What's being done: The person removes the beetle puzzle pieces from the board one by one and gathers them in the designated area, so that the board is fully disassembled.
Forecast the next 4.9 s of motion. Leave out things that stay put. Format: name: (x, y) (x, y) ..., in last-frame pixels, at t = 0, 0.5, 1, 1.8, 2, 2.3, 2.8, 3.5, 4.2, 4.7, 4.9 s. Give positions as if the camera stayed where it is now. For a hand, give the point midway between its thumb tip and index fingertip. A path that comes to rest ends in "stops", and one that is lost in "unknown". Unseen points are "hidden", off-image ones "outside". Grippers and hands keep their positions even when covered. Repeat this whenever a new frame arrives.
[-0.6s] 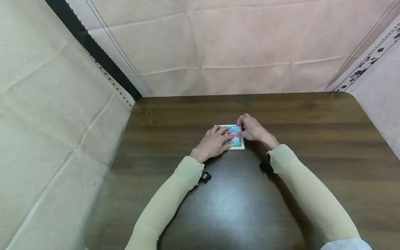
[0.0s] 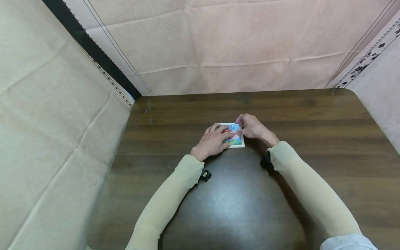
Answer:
blue sky corner puzzle piece: (236, 128) (235, 127) (236, 126) (264, 121) (272, 120) (279, 121) stops
right hand: (235, 128) (235, 128) (236, 127) (263, 121) (270, 120) (277, 120) (279, 120) (274, 118) (240, 132) stops

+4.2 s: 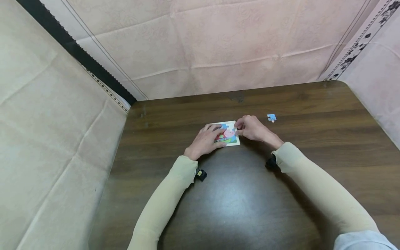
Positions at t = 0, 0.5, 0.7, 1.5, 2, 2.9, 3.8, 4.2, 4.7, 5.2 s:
pink beetle face puzzle piece: (231, 133) (231, 133) (231, 133) (231, 131) (240, 128) (274, 127) stops
right hand: (234, 130) (231, 132) (231, 132) (231, 132) (242, 128) (274, 128) (276, 129) (270, 125) (245, 132) (232, 140)

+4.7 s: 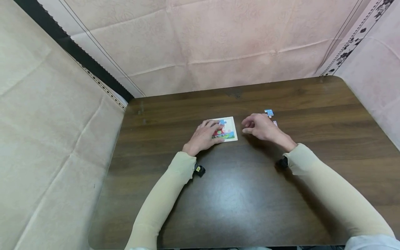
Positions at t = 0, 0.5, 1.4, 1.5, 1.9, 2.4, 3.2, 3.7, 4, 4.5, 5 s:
blue and green corner puzzle piece: (231, 135) (231, 135) (230, 134) (230, 134) (231, 134) (242, 130) (269, 134) (277, 136) stops
right hand: (242, 128) (230, 137) (230, 136) (230, 135) (231, 135) (242, 132) (269, 136) (277, 137) (277, 138) (277, 136) (255, 130)

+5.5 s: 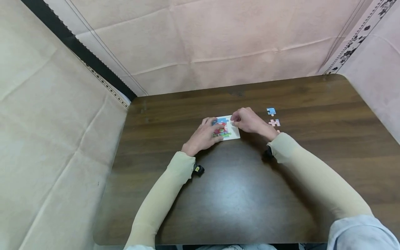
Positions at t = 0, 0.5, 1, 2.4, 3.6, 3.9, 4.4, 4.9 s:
blue sky edge puzzle piece: (223, 120) (223, 120) (222, 120) (222, 119) (222, 119) (222, 119) (234, 115) (248, 113)
right hand: (230, 123) (227, 120) (227, 120) (225, 119) (225, 119) (226, 119) (237, 115) (252, 113)

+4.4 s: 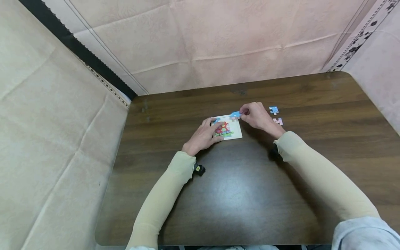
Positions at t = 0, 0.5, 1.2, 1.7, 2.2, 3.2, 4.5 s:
blue sky edge puzzle piece: (236, 115) (250, 112) (259, 111) stops
red beetle shell puzzle piece: (226, 126) (226, 126) (226, 126) (226, 126) (226, 126) (226, 126) (235, 123)
right hand: (239, 115) (254, 112) (262, 110) (262, 111) (256, 111) (225, 127) (236, 124)

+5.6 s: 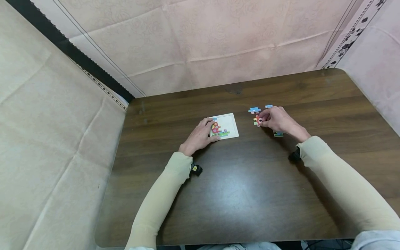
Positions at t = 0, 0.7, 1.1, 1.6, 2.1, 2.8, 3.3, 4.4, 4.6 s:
green grass edge puzzle piece: (224, 133) (224, 133) (224, 133) (224, 133) (224, 133) (223, 133) (226, 132) (255, 132) (257, 132)
right hand: (258, 122) (258, 122) (254, 120) (235, 129) (224, 133) (224, 133) (228, 132) (257, 133) (260, 134)

